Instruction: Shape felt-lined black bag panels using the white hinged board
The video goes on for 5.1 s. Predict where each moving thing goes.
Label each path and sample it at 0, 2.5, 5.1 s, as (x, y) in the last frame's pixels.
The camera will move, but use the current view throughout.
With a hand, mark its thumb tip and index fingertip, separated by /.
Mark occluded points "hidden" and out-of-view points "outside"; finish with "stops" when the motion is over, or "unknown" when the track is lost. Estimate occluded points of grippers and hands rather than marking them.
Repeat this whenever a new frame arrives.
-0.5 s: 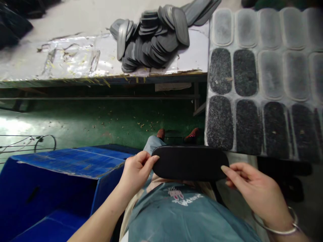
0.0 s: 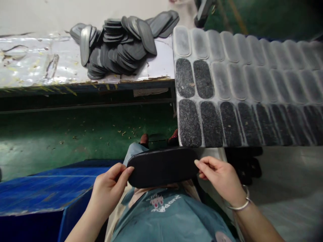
left hand: (133, 168)/(127, 180) (132, 176)/(128, 164) (128, 179)/(131, 158)

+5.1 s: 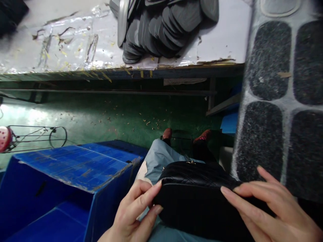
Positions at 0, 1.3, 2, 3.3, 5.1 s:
black oval base panel: (204, 210) (209, 219) (211, 221) (210, 224) (199, 203)
left hand: (154, 205)/(163, 184) (177, 230)/(185, 219) (179, 230)/(183, 222) (158, 222)/(178, 231) (157, 204)/(149, 181)
right hand: (245, 203)/(226, 193) outside/(232, 234) outside/(233, 233) outside (278, 230)/(275, 215)

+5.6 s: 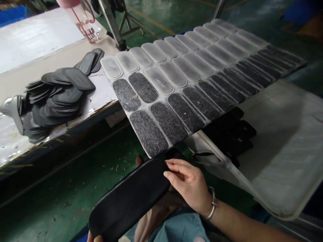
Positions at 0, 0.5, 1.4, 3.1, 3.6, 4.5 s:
black oval base panel: (130, 200) (132, 200) (133, 200) outside outside outside
right hand: (167, 173)/(164, 167) (164, 164)/(161, 162) (162, 194)/(157, 168) outside/(286, 182) outside/(263, 221) outside

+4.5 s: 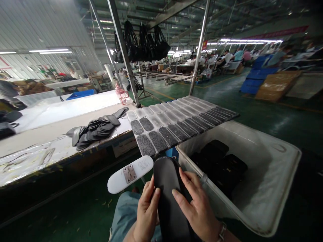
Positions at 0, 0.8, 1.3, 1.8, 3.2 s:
black oval base panel: (171, 198) (163, 200) (162, 195) (150, 205) (142, 221)
black quilted handbag: (167, 198) (157, 201) (161, 195) (145, 206) (150, 194)
left hand: (158, 190)/(154, 176) (150, 178)/(150, 164) (144, 159)/(155, 158) (129, 161)/(147, 162) (142, 160)/(153, 165)
right hand: (178, 191)/(179, 169) (168, 183)/(169, 164) (166, 180)/(166, 164) (157, 189)/(155, 168) (158, 217)/(158, 221)

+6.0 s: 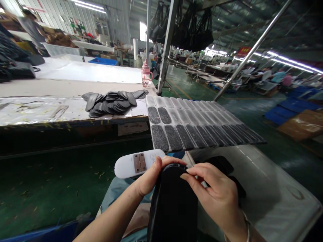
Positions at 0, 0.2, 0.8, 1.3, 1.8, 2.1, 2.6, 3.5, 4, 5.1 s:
black oval base panel: (175, 205) (176, 206) (177, 201) (179, 198) (174, 196) (173, 197) (174, 199) (176, 205) stops
black quilted handbag: (157, 202) (158, 205) (177, 192) (178, 191) (173, 187) (171, 187) (173, 196) (169, 205) (172, 202) (174, 205)
left hand: (159, 153)/(185, 165) (178, 175)/(184, 164) (168, 165)/(177, 161) (171, 161)/(179, 161) (167, 162)/(176, 161) (171, 163)/(176, 160) (170, 160)/(177, 160) (171, 173)/(169, 162) (163, 161)/(167, 158) (169, 158)/(172, 161)
right hand: (187, 177)/(188, 174) (184, 173)/(186, 172) (196, 195)/(192, 176) (189, 183)/(190, 175) (185, 176)/(187, 182) (184, 174)/(187, 181) (186, 178)/(182, 164) (191, 180)/(189, 173) (185, 178)/(181, 167) (182, 180)/(181, 171)

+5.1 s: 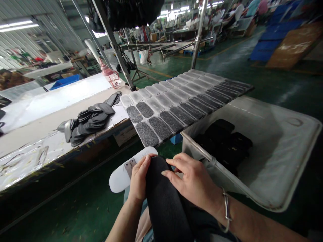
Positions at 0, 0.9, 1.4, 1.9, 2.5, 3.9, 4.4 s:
black oval base panel: (166, 200) (161, 197) (169, 195) (167, 202) (166, 201) (167, 202) (179, 212)
black quilted handbag: (166, 200) (159, 193) (148, 204) (150, 211) (151, 208) (161, 208) (172, 215)
left hand: (150, 156)/(156, 156) (138, 158)/(155, 156) (148, 179)/(154, 154) (144, 166)/(153, 156) (147, 166)/(152, 157) (156, 159)/(161, 154) (165, 157)/(166, 154)
right hand: (167, 173)/(165, 163) (169, 173)/(174, 178) (174, 166)/(184, 174) (170, 169)/(168, 157) (170, 169)/(164, 159) (165, 156)/(164, 156) (184, 177)/(179, 167)

